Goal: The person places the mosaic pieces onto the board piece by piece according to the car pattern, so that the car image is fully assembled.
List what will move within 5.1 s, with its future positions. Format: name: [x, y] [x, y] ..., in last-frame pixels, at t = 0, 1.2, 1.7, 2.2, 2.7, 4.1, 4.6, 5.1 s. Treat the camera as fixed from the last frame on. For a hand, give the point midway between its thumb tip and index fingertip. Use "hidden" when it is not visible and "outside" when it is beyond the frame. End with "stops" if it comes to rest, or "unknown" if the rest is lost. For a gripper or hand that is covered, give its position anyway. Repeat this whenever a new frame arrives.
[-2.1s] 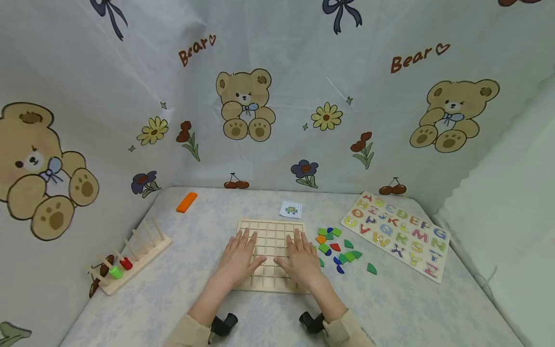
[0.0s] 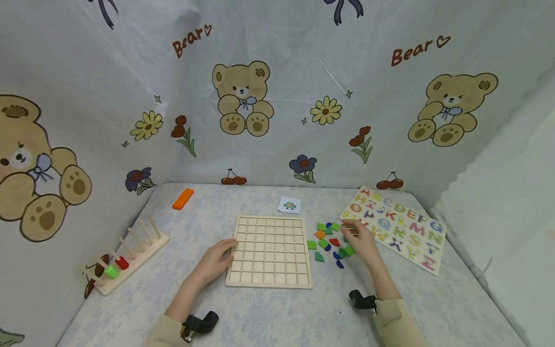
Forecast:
dark green quarter-circle piece: hidden [348, 237] [350, 237] [348, 226] [326, 223] [280, 229] [280, 234] [279, 236]
right hand: [344, 226] [349, 237] [349, 236] [347, 226] [326, 223] [280, 231] [280, 234] [279, 236]

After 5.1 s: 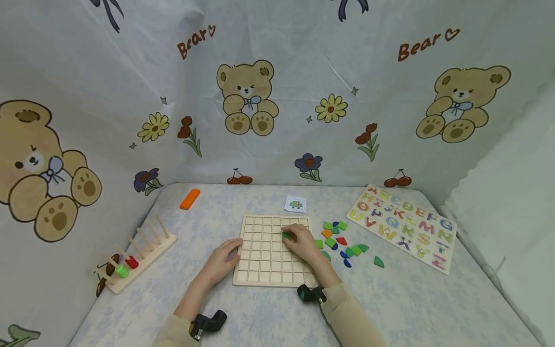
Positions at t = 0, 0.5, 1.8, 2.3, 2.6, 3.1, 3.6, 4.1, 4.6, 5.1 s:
light green square piece: [330, 242] [330, 242] [330, 242] [330, 242] [330, 241] [331, 242] [331, 238] [321, 230] [303, 229] [286, 229]
right hand: [285, 235] [286, 231] [342, 232] [337, 239] [334, 242] [335, 242] [335, 237] [325, 229] [306, 227] [289, 228]

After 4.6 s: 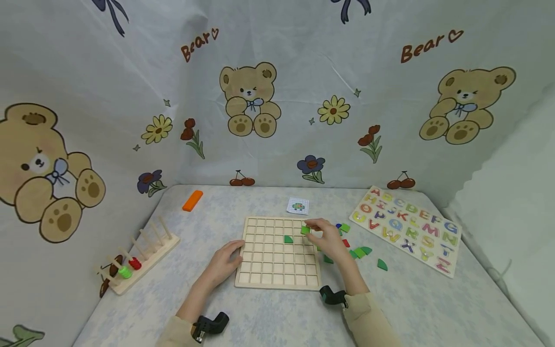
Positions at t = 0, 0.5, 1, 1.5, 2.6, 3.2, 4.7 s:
light green square piece: [305, 230] [288, 231] [279, 232] [278, 237] stops
right hand: [309, 229] [291, 230] [283, 231] [282, 235] [283, 228] [326, 226] [377, 250]

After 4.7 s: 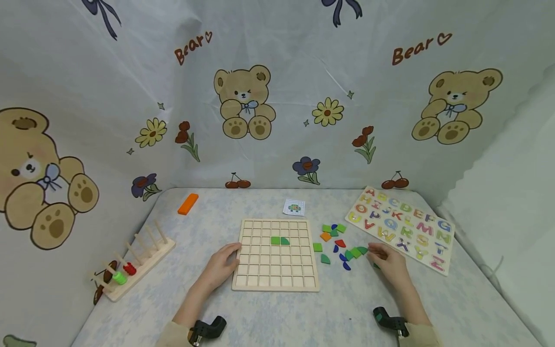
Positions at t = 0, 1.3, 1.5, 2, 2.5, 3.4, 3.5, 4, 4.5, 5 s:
dark green quarter-circle piece: [362, 250] [360, 249] [360, 249] [361, 249] [360, 242] [327, 230] [321, 229] [296, 230] [275, 231] [265, 234]
right hand: [373, 249] [364, 248] [365, 248] [367, 248] [367, 242] [332, 231] [327, 230] [302, 230] [281, 231] [270, 234]

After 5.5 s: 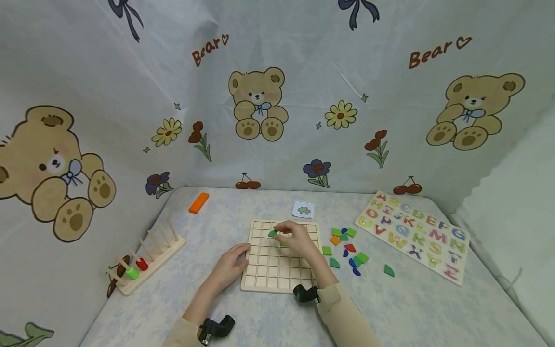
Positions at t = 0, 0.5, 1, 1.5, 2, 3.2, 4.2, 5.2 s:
right hand: [277, 234] [279, 237] [279, 240] [278, 241] [279, 236] [351, 229] [350, 235] [350, 237]

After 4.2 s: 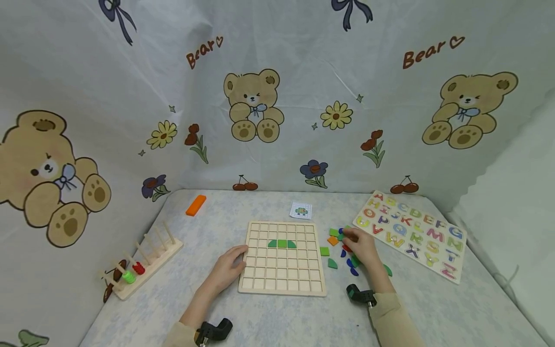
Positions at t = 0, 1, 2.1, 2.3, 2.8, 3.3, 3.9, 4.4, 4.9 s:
dark green quarter-circle piece: [342, 237] [341, 237] [305, 230] [292, 231] [268, 239] [262, 245] [261, 249] stops
right hand: [347, 235] [348, 237] [310, 231] [298, 232] [274, 239] [267, 244] [266, 249] stops

